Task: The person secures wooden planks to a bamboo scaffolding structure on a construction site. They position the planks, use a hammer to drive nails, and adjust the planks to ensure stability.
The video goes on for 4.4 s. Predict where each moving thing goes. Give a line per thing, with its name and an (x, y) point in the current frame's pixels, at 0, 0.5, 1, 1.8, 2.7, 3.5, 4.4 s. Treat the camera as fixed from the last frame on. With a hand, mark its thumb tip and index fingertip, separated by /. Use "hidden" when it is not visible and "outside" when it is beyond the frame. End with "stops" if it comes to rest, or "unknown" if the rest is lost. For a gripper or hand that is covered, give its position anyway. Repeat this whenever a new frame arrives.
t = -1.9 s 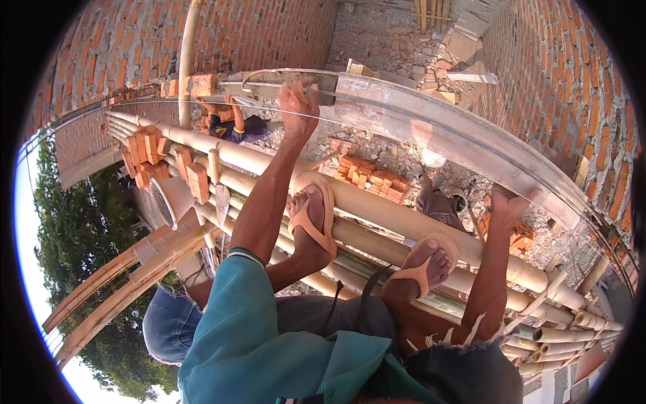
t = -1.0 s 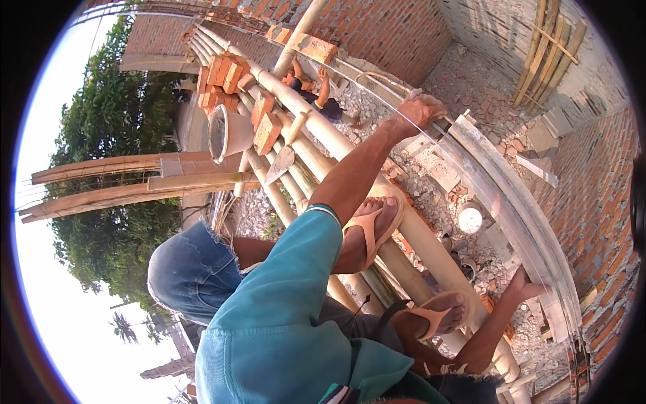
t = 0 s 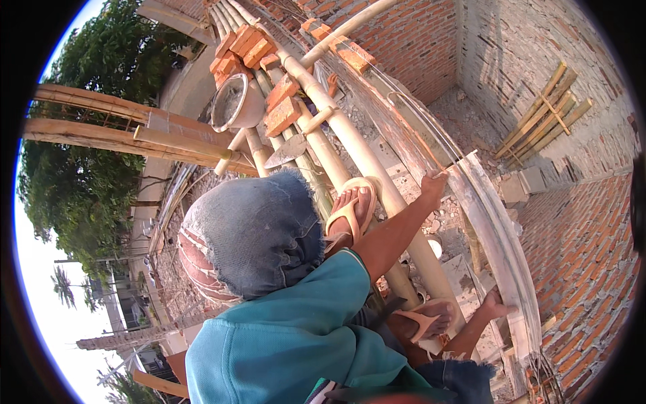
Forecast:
long grey wooden formwork plank: (500, 247) (497, 247) (498, 259) (495, 256) (495, 256) (495, 256) (485, 260)
left hand: (449, 174)/(440, 172) (418, 168)/(414, 165) outside (301, 117)/(300, 120) (384, 188)/(398, 186) (429, 172)/(424, 174) (438, 162)/(437, 178)
right hand: (520, 310)/(520, 290) (518, 305)/(517, 292) (519, 307)/(518, 290) (502, 315)/(488, 315) (379, 369)/(373, 366) (418, 319)/(436, 318) (509, 340)/(505, 332)

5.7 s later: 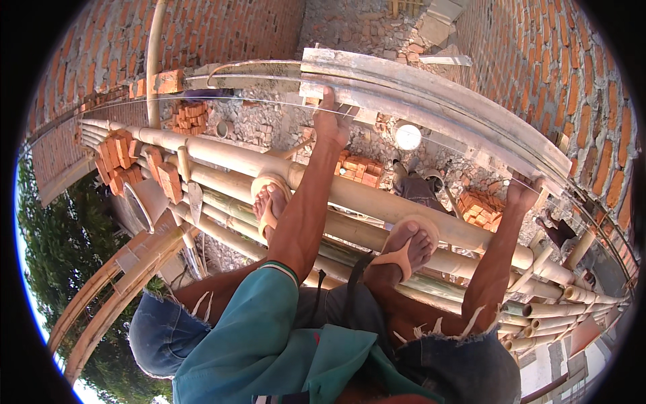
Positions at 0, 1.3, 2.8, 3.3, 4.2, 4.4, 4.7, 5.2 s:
long grey wooden formwork plank: (444, 113) (445, 107) (459, 118) (461, 119) (462, 116) (451, 110) (448, 115) (447, 113)
left hand: (325, 88)/(333, 89) (264, 71)/(264, 85) (339, 110)/(357, 57) (344, 113)/(360, 63) (352, 107)/(367, 69) (358, 97)/(368, 67) (368, 106)/(371, 70) (368, 106)/(372, 68)
right hand: (544, 178)/(539, 165) (542, 173)/(536, 161) (535, 168)/(530, 159) (534, 168)/(527, 162) (534, 171)/(526, 179) (531, 174)/(538, 180) (534, 171)/(553, 176) (527, 165)/(552, 163)

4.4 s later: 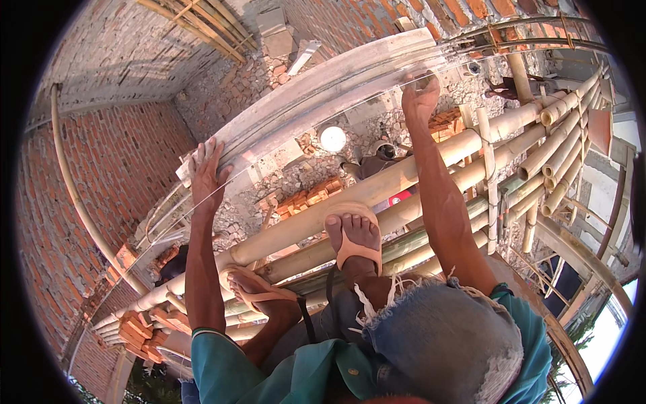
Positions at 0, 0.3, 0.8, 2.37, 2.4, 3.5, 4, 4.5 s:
left hand: (232, 167)/(220, 141) (243, 166)/(222, 142) (246, 165)/(222, 140) (256, 336)/(248, 320) (251, 325)/(243, 313) (210, 228)/(202, 203) (214, 219)/(207, 223) (234, 263)/(216, 258)
right hand: (408, 76)/(421, 74) (405, 73)/(424, 57) (391, 76)/(410, 50) (401, 132)/(413, 120) (401, 132)/(413, 119) (401, 134)/(412, 122) (407, 131)/(419, 119) (408, 132)/(421, 120)

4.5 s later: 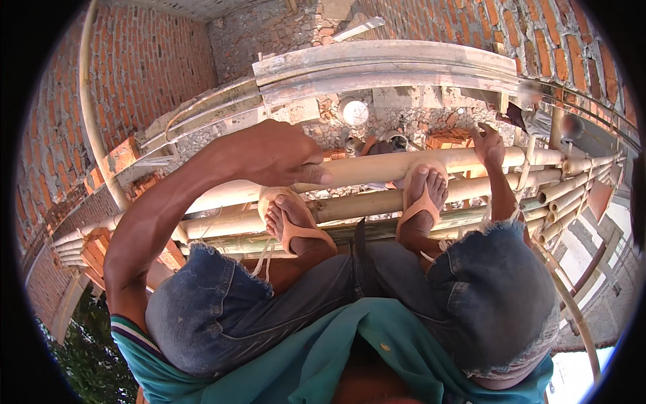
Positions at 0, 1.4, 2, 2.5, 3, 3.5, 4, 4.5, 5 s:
left hand: (323, 179)/(289, 169) outside/(369, 353) (197, 203)/(360, 222) (396, 197)/(373, 232) (431, 211)/(410, 215) (430, 205)/(416, 203) (424, 208)/(410, 207) (426, 215)/(408, 211) (434, 220)/(413, 217)
right hand: (472, 129)/(481, 124) (448, 149)/(455, 140) (456, 130)/(460, 130) (455, 140)/(458, 138) (455, 139)/(462, 137) (499, 109)/(500, 107) (466, 119)/(461, 113) (442, 119)/(435, 109) (444, 114)/(438, 105)

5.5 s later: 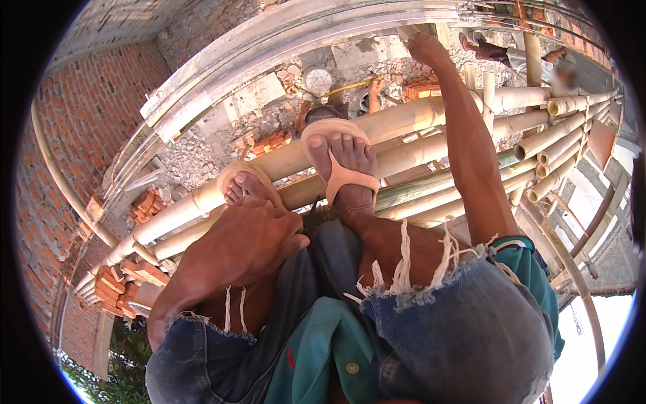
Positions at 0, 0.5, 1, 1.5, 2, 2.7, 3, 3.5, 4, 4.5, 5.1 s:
yellow tape measure: (350, 86) (350, 86) (378, 36) (394, 26) (399, 25) (396, 26) stops
right hand: (406, 42)/(412, 42) (403, 63)/(411, 46) (407, 27)/(414, 31) (435, 29)/(431, 37) (435, 28)/(438, 36) (437, 27)/(443, 30) stops

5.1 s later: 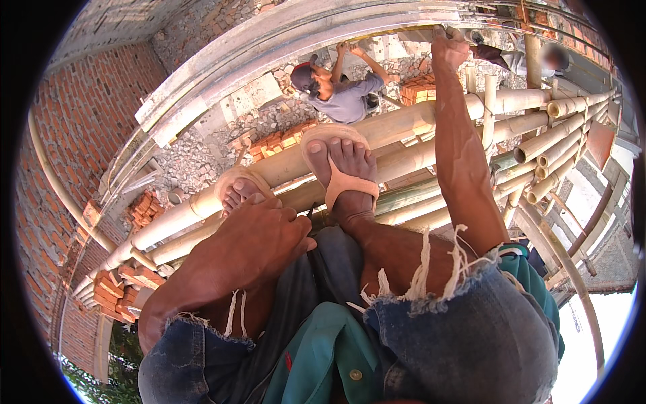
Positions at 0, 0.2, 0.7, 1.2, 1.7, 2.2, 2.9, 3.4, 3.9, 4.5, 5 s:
yellow tape measure: (396, 30) (396, 31) (396, 30) (397, 30) (395, 30) (394, 29) (395, 29) (395, 32) (381, 39) hidden hidden
left hand: (314, 247)/(293, 235) (313, 248)/(292, 238) (315, 246)/(294, 236) (312, 247)/(293, 236) (311, 246)/(291, 235) (312, 247)/(294, 236) (311, 244)/(297, 231) (313, 239)/(301, 223) (286, 190)/(277, 178) (242, 137)/(234, 130) (202, 140)/(191, 140)
right hand: (435, 27)/(442, 31) (435, 26)/(441, 30) (435, 27)/(441, 31) (437, 28)/(443, 32) (436, 28)/(443, 32) (437, 27)/(445, 31) (436, 27)/(443, 31) (439, 28)/(440, 33) (428, 39)/(432, 37) (256, 129)/(251, 126) (207, 137)/(210, 134)

